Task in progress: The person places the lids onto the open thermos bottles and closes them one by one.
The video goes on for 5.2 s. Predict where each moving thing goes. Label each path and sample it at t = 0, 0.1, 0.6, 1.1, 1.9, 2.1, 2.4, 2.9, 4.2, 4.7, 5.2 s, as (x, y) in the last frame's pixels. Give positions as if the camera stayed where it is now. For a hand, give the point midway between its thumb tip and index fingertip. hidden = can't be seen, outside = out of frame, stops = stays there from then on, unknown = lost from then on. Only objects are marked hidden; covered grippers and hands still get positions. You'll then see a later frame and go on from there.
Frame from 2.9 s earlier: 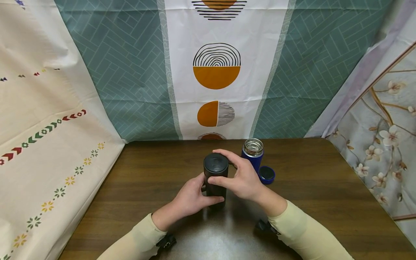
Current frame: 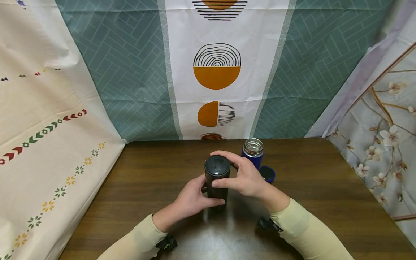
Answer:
left hand: (222, 188) (222, 188) (220, 187) (221, 190) (221, 197) (221, 197) (221, 196) (221, 192) (222, 187) (221, 190) (221, 198)

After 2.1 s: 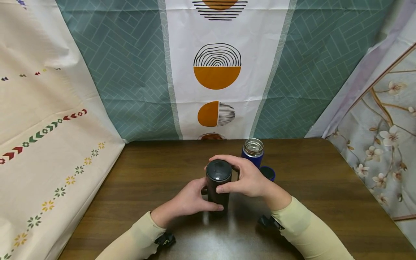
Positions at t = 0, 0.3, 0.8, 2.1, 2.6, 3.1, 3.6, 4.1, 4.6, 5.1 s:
left hand: (221, 197) (221, 195) (221, 192) (222, 187) (221, 190) (221, 198) (222, 197) (222, 196) (222, 193) (220, 191)
right hand: (211, 175) (211, 174) (210, 171) (208, 167) (210, 168) (212, 175) (212, 176) (212, 174) (211, 174) (210, 170)

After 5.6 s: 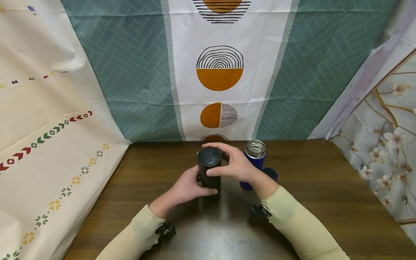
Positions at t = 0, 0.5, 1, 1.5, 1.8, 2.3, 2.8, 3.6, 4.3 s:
black thermos bottle: (211, 180) (202, 170) (197, 167) (194, 165) stops
black thermos lid: (209, 157) (200, 149) (193, 145) (191, 143) stops
left hand: (214, 180) (205, 171) (199, 168) (195, 165) (194, 164) (195, 164) (191, 172) (187, 184) (198, 192)
right hand: (203, 160) (194, 150) (188, 146) (186, 143) (185, 143) (187, 145) (198, 154) (214, 178) (238, 189)

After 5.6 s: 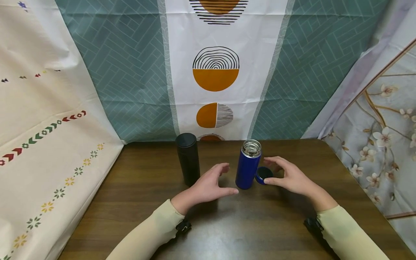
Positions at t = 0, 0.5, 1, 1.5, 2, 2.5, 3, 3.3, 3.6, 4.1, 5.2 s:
blue thermos bottle: (248, 166) (248, 166) (248, 166) (247, 166) (248, 166) (247, 166) (239, 171) (233, 175) (228, 181) (223, 187) (223, 193)
blue thermos lid: (264, 175) (264, 175) (264, 175) (263, 175) (264, 174) (263, 175) (261, 174) (258, 173) (255, 173) (248, 171) (235, 167)
left hand: (231, 177) (239, 171) (246, 167) (248, 167) (249, 166) (247, 167) (240, 172) (234, 177) (230, 181) (225, 189) (228, 195)
right hand: (263, 170) (262, 171) (259, 175) (257, 176) (257, 177) (257, 177) (254, 176) (252, 175) (249, 175) (242, 173) (229, 172)

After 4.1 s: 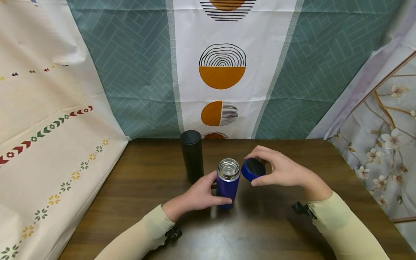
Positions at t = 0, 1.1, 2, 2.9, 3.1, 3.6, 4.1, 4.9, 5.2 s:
blue thermos lid: (254, 170) (241, 165) (235, 165) (233, 167) stops
right hand: (246, 172) (234, 170) (227, 171) (225, 173) (225, 174) (225, 173) (228, 168) stops

